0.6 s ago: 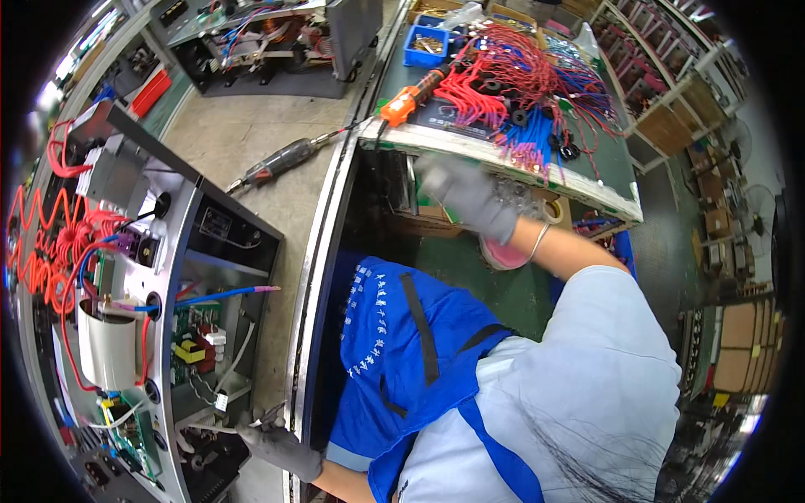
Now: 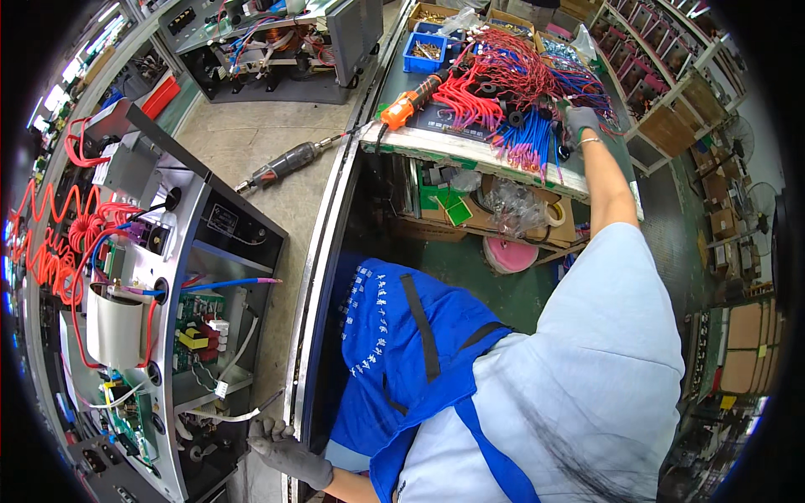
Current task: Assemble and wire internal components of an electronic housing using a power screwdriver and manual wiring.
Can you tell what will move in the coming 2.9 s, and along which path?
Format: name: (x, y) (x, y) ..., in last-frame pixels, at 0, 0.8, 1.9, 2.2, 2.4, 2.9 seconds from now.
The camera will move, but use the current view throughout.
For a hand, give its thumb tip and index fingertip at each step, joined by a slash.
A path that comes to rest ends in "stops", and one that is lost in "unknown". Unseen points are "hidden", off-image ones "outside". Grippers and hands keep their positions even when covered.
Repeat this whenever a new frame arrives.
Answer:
black ring coil with twisted red wire: hidden (308, 111) (303, 393) (299, 442) (284, 446) (232, 438)
left hand: (248, 442)/(253, 417) (276, 436)/(271, 421) (334, 485)/(337, 456) (267, 452)/(277, 440) (256, 454)/(260, 444) outside
right hand: (565, 105)/(570, 115) (350, 74)/(329, 61) (303, 406)/(269, 399) (295, 440)/(269, 435) (293, 444)/(264, 443) (271, 427)/(250, 426)

